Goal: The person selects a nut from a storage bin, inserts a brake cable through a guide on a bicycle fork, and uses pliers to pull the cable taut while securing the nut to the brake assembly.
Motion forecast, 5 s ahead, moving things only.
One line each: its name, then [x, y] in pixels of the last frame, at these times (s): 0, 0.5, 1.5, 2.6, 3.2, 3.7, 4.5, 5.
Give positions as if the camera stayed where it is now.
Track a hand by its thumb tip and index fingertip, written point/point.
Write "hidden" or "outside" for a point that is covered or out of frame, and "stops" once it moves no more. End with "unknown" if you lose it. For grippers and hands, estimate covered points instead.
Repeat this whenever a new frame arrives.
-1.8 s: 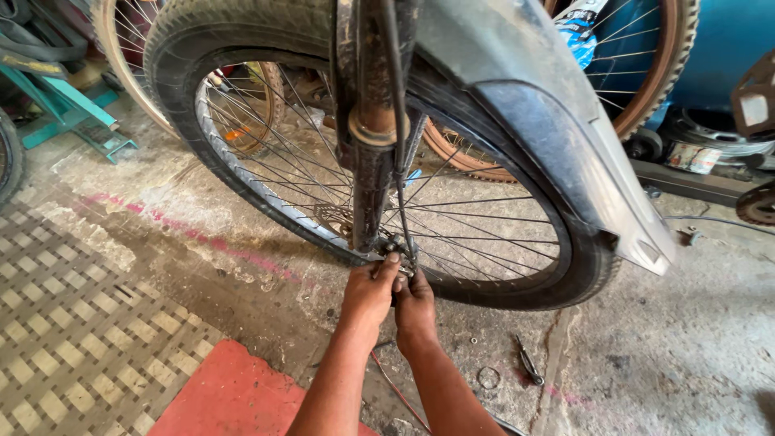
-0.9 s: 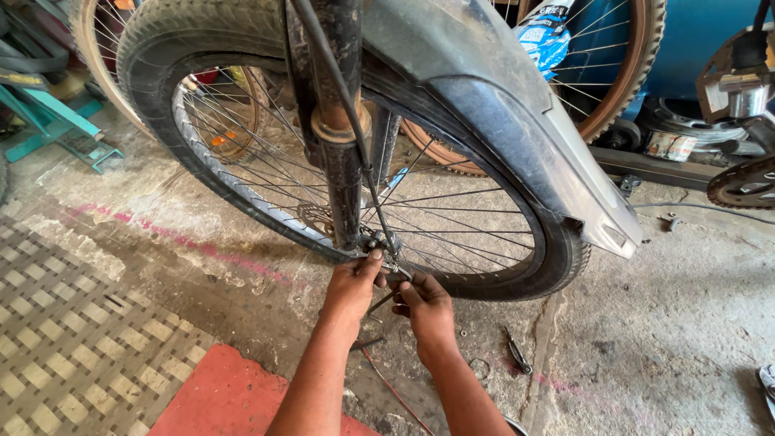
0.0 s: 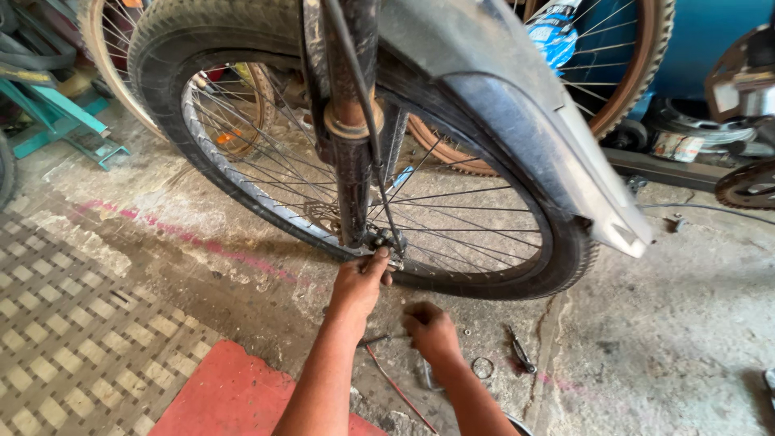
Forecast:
bent metal hex key: [402, 337] [421, 353] [407, 305] [398, 287] [432, 317] [412, 272] [417, 282] [426, 283]
right hand: [408, 319]/[408, 315] [432, 375]/[438, 377] [420, 280]/[417, 278] [417, 281]/[412, 279] [427, 273]/[424, 266] [397, 270]/[404, 265] [403, 274]/[402, 262] [406, 273]/[413, 270]

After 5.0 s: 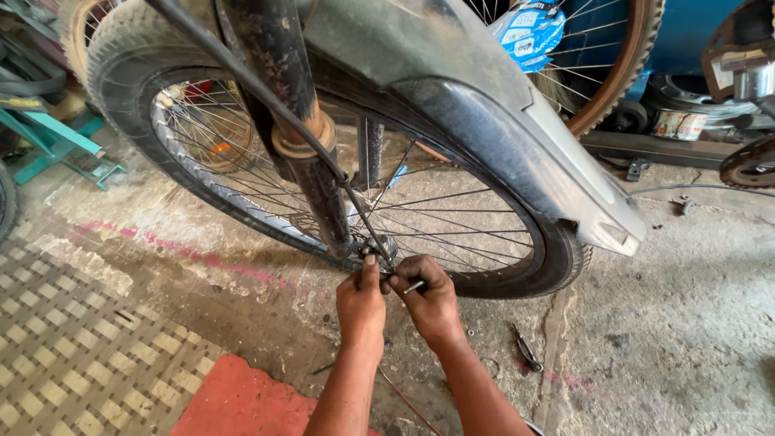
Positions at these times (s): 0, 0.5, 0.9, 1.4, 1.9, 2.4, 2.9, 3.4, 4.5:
bent metal hex key: [413, 287] [418, 280] [403, 283] [417, 280] [400, 314] [393, 281] [390, 322] [382, 297] [396, 327]
left hand: [371, 257]/[385, 280] [369, 258]/[383, 283] [367, 258]/[382, 282] [368, 257]/[379, 286] [370, 257]/[379, 288] [369, 257]/[379, 285] [369, 258]/[377, 287] [368, 258]/[376, 289] [371, 259]/[367, 278]
right hand: [391, 277]/[398, 274] [397, 274]/[397, 269] [392, 271]/[393, 269] [401, 282]/[405, 273] [404, 285]/[399, 277] [399, 285]/[397, 272] [403, 280]/[394, 288] [404, 286]/[396, 284] [400, 278]/[395, 288]

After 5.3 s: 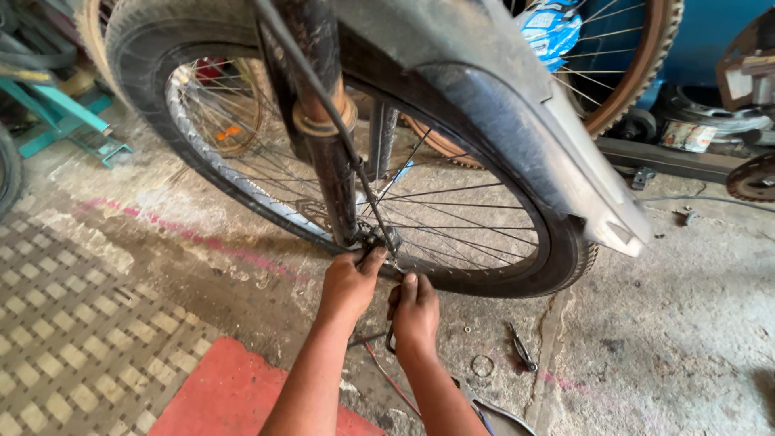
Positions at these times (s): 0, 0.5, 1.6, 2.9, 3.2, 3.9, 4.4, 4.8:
bent metal hex key: [391, 327] [403, 324] [422, 314] [401, 270] [399, 270] [390, 310] stops
bicycle with grey mudguard: [331, 154] [331, 154] [331, 154] [331, 154] [331, 154] [331, 154] [331, 154] [301, 160]
left hand: [383, 246]/[376, 259] [380, 247]/[378, 262] [383, 250]/[382, 262] [382, 250]/[383, 257] [382, 251]/[383, 259] [382, 249]/[381, 267] [262, 186]/[268, 204] outside

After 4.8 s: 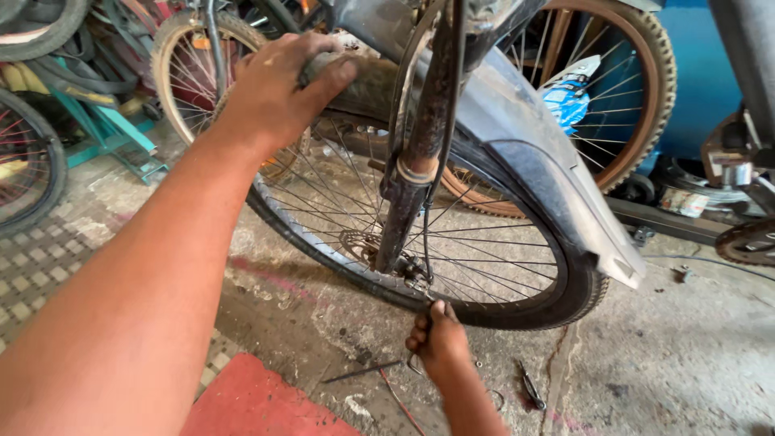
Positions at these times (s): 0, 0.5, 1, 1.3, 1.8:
bent metal hex key: [421, 329] [431, 335] [432, 307] [432, 309] [428, 344]
left hand: [347, 66]/[323, 33] [361, 73]/[337, 44] [355, 70]/[333, 48] stops
right hand: [441, 304]/[431, 312] [444, 305]/[435, 310] [444, 307]/[434, 312] [446, 308]/[436, 314] [436, 338]/[423, 344]

